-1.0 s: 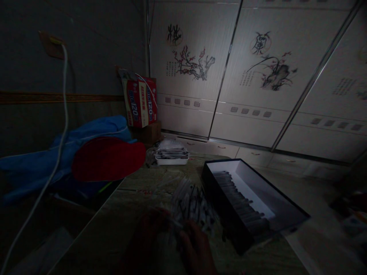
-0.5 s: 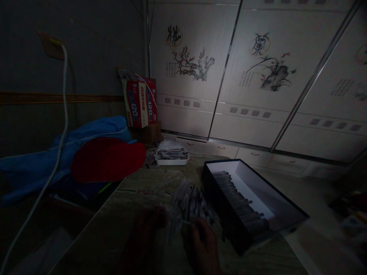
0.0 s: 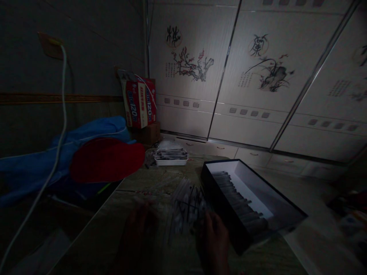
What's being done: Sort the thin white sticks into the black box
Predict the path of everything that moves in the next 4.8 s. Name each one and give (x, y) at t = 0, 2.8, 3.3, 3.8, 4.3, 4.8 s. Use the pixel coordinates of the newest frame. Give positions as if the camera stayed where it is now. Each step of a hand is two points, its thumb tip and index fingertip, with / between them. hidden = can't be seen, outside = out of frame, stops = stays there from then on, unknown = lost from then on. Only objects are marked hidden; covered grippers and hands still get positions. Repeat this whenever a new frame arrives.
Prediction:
bunch of thin white sticks: (201, 218) (167, 227) (164, 236) (165, 236) (166, 237) (176, 232)
left hand: (148, 203)/(153, 205) (160, 209)/(167, 215) (161, 210)/(165, 225) (162, 229)/(161, 222) (159, 208)/(164, 213) (152, 203)/(157, 214)
right hand: (207, 214)/(203, 215) (172, 231)/(171, 233) (170, 240)/(162, 258) (158, 247)/(161, 250) (171, 239)/(166, 260) unknown

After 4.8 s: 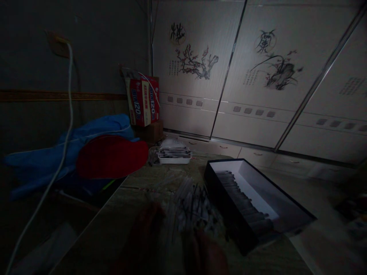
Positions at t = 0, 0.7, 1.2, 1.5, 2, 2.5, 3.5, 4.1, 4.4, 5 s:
bunch of thin white sticks: (180, 231) (193, 224) (181, 219) (178, 226) (177, 225) (179, 225) stops
left hand: (156, 201)/(160, 212) (165, 212)/(170, 207) (164, 213)/(164, 198) (168, 210)/(171, 214) (168, 210)/(170, 216) (167, 209)/(170, 215) (167, 209)/(170, 213) (166, 209)/(170, 213) (166, 210)/(170, 213) (169, 208)/(170, 216)

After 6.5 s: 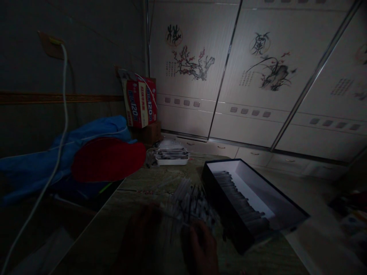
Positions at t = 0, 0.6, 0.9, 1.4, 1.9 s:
bunch of thin white sticks: (182, 223) (207, 216) (208, 214) (240, 212) (239, 213)
right hand: (191, 226)/(189, 234) (213, 213)/(210, 213) (214, 211)/(212, 206) (252, 206)/(244, 201) (243, 227)/(232, 223)

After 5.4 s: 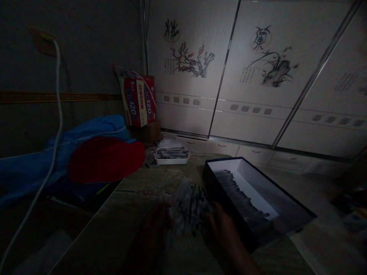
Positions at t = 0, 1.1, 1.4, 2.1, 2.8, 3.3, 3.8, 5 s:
left hand: (168, 204)/(171, 208) (161, 216)/(163, 221) (161, 214)/(164, 221) (163, 213)/(167, 216) (164, 212)/(166, 219) (163, 213)/(165, 217) stops
right hand: (209, 212)/(207, 207) (184, 236)/(179, 256) (183, 238)/(182, 233) (187, 233)/(181, 249) (186, 238)/(184, 236) (188, 232)/(183, 247) (185, 234)/(182, 238) (187, 236)/(187, 228)

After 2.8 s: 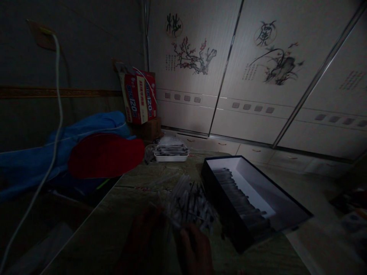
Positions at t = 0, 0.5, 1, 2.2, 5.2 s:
left hand: (161, 208)/(163, 215) (161, 209)/(162, 213) (161, 208)/(162, 215) (160, 208)/(161, 213) (135, 204)/(137, 202)
right hand: (183, 234)/(181, 232) (184, 228)/(179, 242) (182, 230)/(179, 234) (183, 231)/(184, 224) unknown

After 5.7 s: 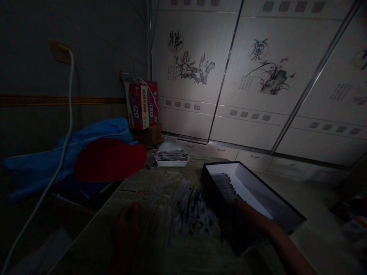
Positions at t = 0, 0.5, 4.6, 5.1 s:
thin white stick in clear wrapper: hidden (259, 183) hidden (176, 231)
left hand: (136, 206)/(138, 204) (145, 209)/(147, 207) unknown
right hand: (236, 217)/(225, 212) (262, 186)/(267, 183) unknown

